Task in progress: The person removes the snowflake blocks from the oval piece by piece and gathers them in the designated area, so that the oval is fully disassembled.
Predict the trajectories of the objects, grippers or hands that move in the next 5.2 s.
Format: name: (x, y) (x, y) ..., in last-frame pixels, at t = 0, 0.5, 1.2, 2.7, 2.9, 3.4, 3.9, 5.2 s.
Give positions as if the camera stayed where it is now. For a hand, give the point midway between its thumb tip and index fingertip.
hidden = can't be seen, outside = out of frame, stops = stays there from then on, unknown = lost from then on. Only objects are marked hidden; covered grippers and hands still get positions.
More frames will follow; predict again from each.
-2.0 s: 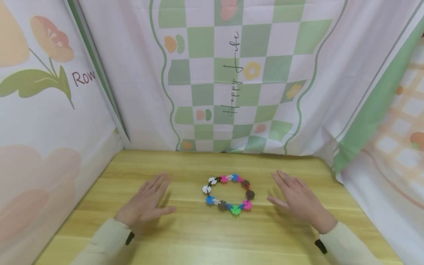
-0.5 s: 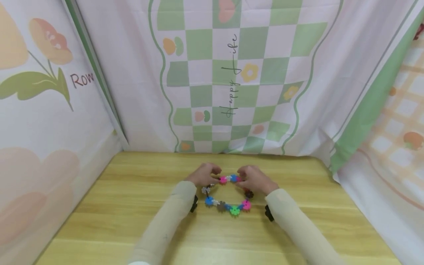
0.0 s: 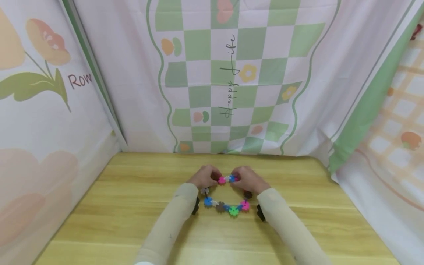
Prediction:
brown snowflake block: hidden hidden (220, 170) (218, 180) (218, 181) (220, 176) (220, 177) (225, 167)
white snowflake block: hidden hidden (213, 170) (211, 180) (211, 181) (212, 175) (212, 176) (216, 165)
left hand: (229, 181) (226, 177) (222, 174) (230, 181) (231, 182) (233, 178) (231, 178) (236, 168)
right hand: (239, 181) (240, 174) (247, 171) (232, 182) (232, 182) (234, 180) (235, 180) (240, 181)

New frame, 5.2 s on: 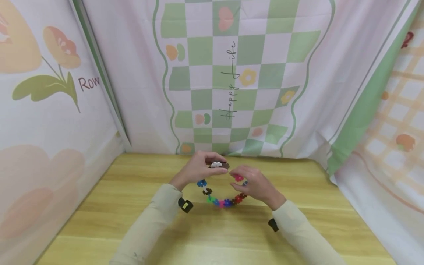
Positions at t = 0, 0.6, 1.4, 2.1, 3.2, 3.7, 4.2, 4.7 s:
brown snowflake block: (225, 166) (229, 168) (232, 169) (235, 171) stops
white snowflake block: (217, 164) (220, 165) (223, 167) (226, 169) stops
right hand: (240, 181) (243, 170) (242, 172) (244, 173) (238, 173) stops

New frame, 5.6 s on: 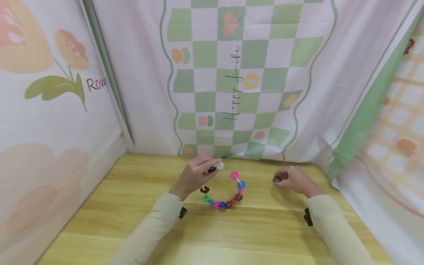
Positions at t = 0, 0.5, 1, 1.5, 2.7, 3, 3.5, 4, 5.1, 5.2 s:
brown snowflake block: (277, 179) (278, 188) stops
white snowflake block: (219, 166) (220, 166) (222, 165) (224, 165) (225, 166) (226, 167) (225, 166) (225, 164) (227, 160) (228, 160)
brown snowflake block: (212, 169) (212, 170) (215, 169) (216, 169) (218, 168) (219, 168) (219, 167) (219, 165) (221, 161) (222, 161)
right hand: (282, 181) (285, 190) (267, 169) (235, 168) (235, 168) (234, 169) (233, 167) (233, 164) (235, 161) (235, 160)

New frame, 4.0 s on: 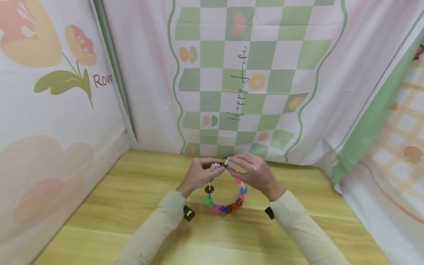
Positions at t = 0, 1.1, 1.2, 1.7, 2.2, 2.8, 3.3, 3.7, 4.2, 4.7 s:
multicolored oval of snowflake blocks: (226, 191) (222, 189) (223, 189) (224, 190) (224, 189) (214, 187) (215, 187) stops
white snowflake block: (229, 164) (232, 161) (233, 160) (234, 161) (236, 160) (278, 170) (294, 188) (295, 193) stops
brown snowflake block: (223, 165) (225, 162) (226, 161) (226, 162) (225, 161) (215, 160) (216, 162) (216, 163) (219, 165) (220, 165)
white snowflake block: (215, 167) (219, 164) (219, 163) (219, 163) (217, 163) (207, 162) (207, 163) (208, 164) (210, 165) (212, 164)
right hand: (237, 165) (239, 162) (240, 161) (240, 161) (245, 159) (284, 171) (300, 190) (300, 195) (299, 192) (266, 175)

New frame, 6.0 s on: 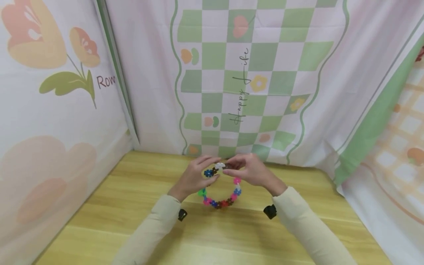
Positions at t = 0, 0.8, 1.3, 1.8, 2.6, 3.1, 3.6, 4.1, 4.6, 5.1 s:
brown snowflake block: (228, 166) (232, 167) (245, 157) (274, 165) (292, 207) stops
right hand: (232, 170) (236, 171) (250, 161) (280, 168) (299, 210) (297, 203) (255, 176) (231, 168) stops

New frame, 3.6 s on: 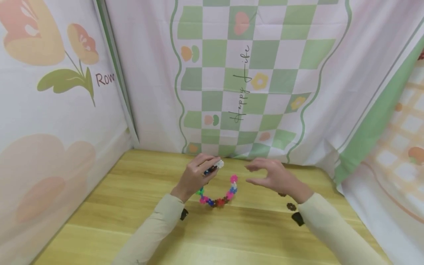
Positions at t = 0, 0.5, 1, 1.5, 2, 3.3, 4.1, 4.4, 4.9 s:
multicolored oval of snowflake blocks: (217, 188) (218, 190) (221, 192) (224, 192) (218, 190) (205, 187) stops
white snowflake block: (219, 163) (220, 164) (221, 167) (223, 164) (221, 162) (246, 149) (310, 192) (310, 205) (307, 209)
left hand: (228, 164) (228, 164) (230, 166) (229, 170) (227, 168) (216, 165) stops
right hand: (255, 175) (231, 167) (231, 167) (234, 166) (232, 165) (254, 149) (317, 194) (316, 207) (313, 211)

